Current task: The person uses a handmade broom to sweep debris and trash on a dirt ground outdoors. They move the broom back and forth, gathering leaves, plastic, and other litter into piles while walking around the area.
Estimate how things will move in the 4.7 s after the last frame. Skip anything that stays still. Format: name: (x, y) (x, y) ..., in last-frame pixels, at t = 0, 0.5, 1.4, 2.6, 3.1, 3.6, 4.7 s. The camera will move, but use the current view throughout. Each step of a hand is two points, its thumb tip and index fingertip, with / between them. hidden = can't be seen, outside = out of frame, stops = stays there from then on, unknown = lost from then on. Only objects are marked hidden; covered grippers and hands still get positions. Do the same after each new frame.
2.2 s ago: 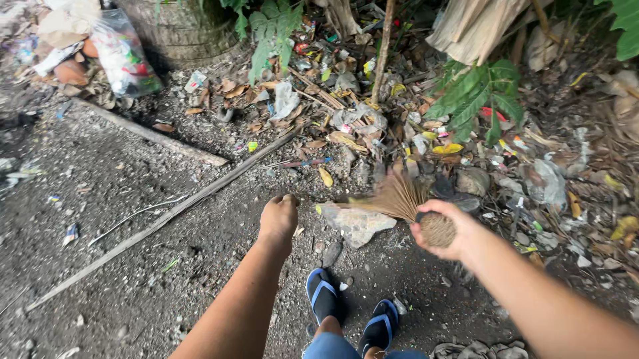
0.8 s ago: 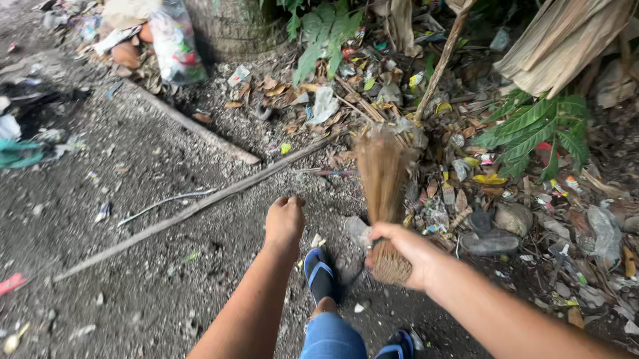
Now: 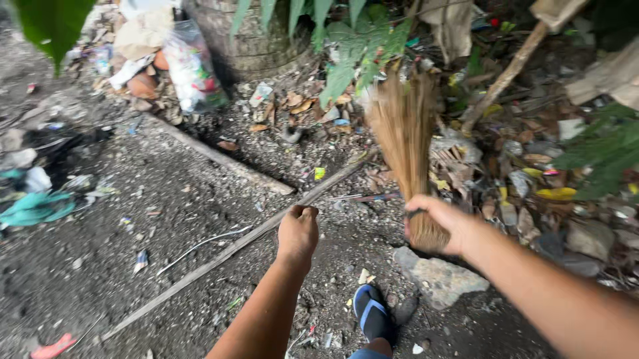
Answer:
stick broom: (411, 165) (458, 178) (557, 292) outside outside outside outside
left hand: (310, 211)/(315, 213) (343, 188)/(346, 189) (448, 226)/(446, 224) outside outside outside outside
right hand: (408, 206)/(409, 213) (437, 240)/(439, 247) (579, 329)/(576, 338) outside outside outside outside

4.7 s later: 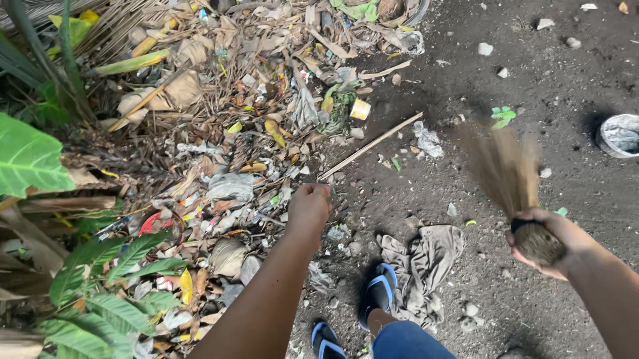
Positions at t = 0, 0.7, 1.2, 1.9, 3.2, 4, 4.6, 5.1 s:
stick broom: (514, 189) (422, 141) (379, 95) (371, 112) (390, 42) outside outside outside
thin wooden stick: (370, 147) (370, 147) (356, 148) (362, 108) (332, 204) (332, 204) (332, 204) hidden
yellow and white plastic cup: (360, 110) (360, 110) (351, 64) (268, 75) stops
dark green rag: (337, 110) (337, 110) (337, 110) (337, 110) (321, 36) hidden hidden hidden
left hand: (326, 188)/(328, 192) (362, 125)/(367, 128) (314, 92)/(316, 96) (324, 93)/(325, 96) (296, 47)/(300, 50) outside outside outside
right hand: (518, 216)/(518, 220) (472, 170)/(460, 180) (376, 99)/(373, 114) (367, 109)/(370, 126) (412, 56)/(409, 73) outside outside outside

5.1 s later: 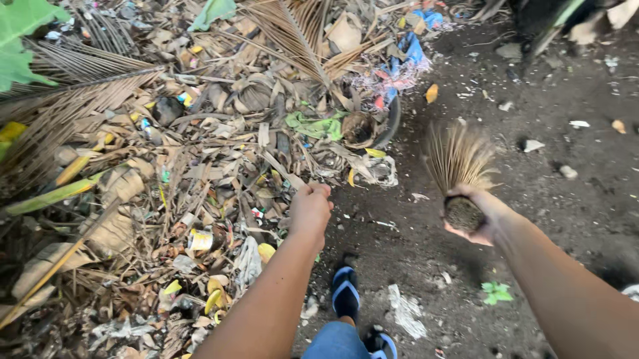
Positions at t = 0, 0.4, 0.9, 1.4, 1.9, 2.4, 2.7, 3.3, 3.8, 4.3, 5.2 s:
stick broom: (460, 179) (340, 185) (340, 173) (377, 175) (483, 169) outside (602, 111) outside outside outside outside
crumpled clear plastic wrapper: (379, 172) (339, 142) (326, 162) (320, 172) (316, 178) stops
left hand: (325, 189)/(330, 189) (313, 161)/(316, 160) (311, 156)/(314, 156) (334, 139)/(338, 140) (414, 109)/(418, 109) (464, 79)/(465, 82) (587, 67)/(587, 71) outside outside outside outside
right hand: (448, 193)/(447, 201) (380, 207)/(377, 216) (349, 190)/(350, 203) (378, 195)/(378, 208) (537, 211)/(519, 229) outside/(629, 181) outside/(631, 153) outside outside outside outside

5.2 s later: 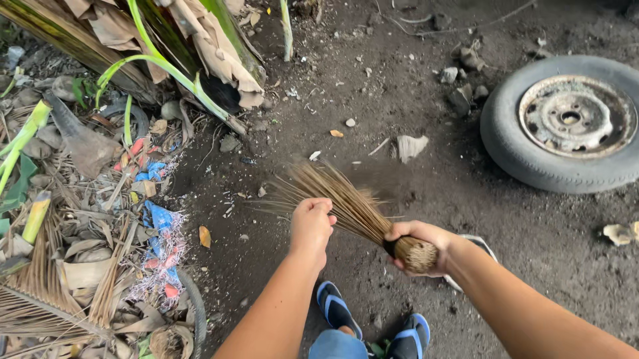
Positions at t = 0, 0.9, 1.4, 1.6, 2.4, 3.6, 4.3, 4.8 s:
stick broom: (354, 214) (253, 183) (267, 123) (207, 182) (110, 259) (49, 181) outside (155, 326)
left hand: (328, 204)/(332, 202) (221, 174)/(225, 174) (180, 209)/(187, 207) (176, 210)/(181, 211) (120, 251)/(136, 250) (4, 226)/(23, 227) (9, 311)/(19, 312) outside
right hand: (388, 237)/(387, 245) (289, 178)/(297, 192) (252, 147)/(263, 153) (203, 196)/(215, 204) (115, 259)/(125, 271) (82, 159)/(96, 166) (42, 216)/(54, 221) (135, 289)/(147, 279)

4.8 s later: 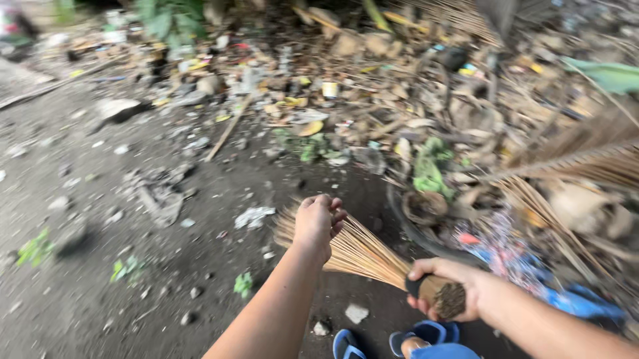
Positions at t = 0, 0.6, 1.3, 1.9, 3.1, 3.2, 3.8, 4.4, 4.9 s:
stick broom: (367, 259) (296, 188) (278, 147) (173, 171) outside outside outside outside outside
left hand: (326, 196)/(329, 195) (216, 225)/(222, 219) (158, 203)/(161, 203) (123, 198)/(127, 197) outside outside outside outside outside
right hand: (414, 277)/(416, 290) (311, 209)/(314, 213) (294, 119)/(298, 135) (190, 164)/(199, 178) (10, 220)/(24, 222) outside outside outside outside

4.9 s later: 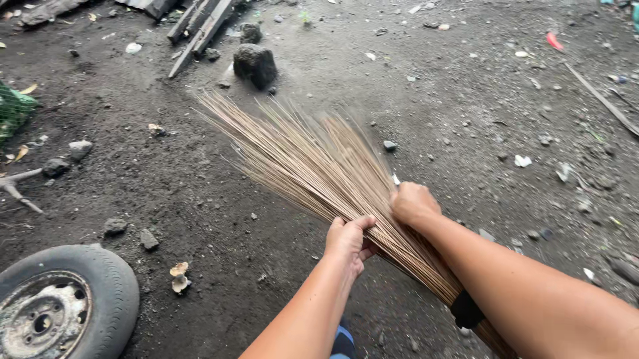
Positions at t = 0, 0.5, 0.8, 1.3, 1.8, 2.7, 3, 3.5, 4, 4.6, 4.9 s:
stick broom: (359, 209) (314, 162) (268, 127) (289, 64) (263, 27) (167, 12) outside outside outside outside outside
left hand: (372, 218)/(362, 215) (320, 155)/(312, 158) (285, 123)/(276, 131) (301, 70)/(299, 81) (254, 51)/(256, 57) (163, 25)/(165, 30) (159, 6)/(160, 12) outside outside outside outside
right hand: (393, 193)/(403, 198) (333, 143)/(349, 161) (326, 150)/(334, 144) (362, 86)/(361, 86) (301, 50)/(306, 56) (208, 20)/(213, 24) (200, 0)/(205, 5) outside outside outside outside

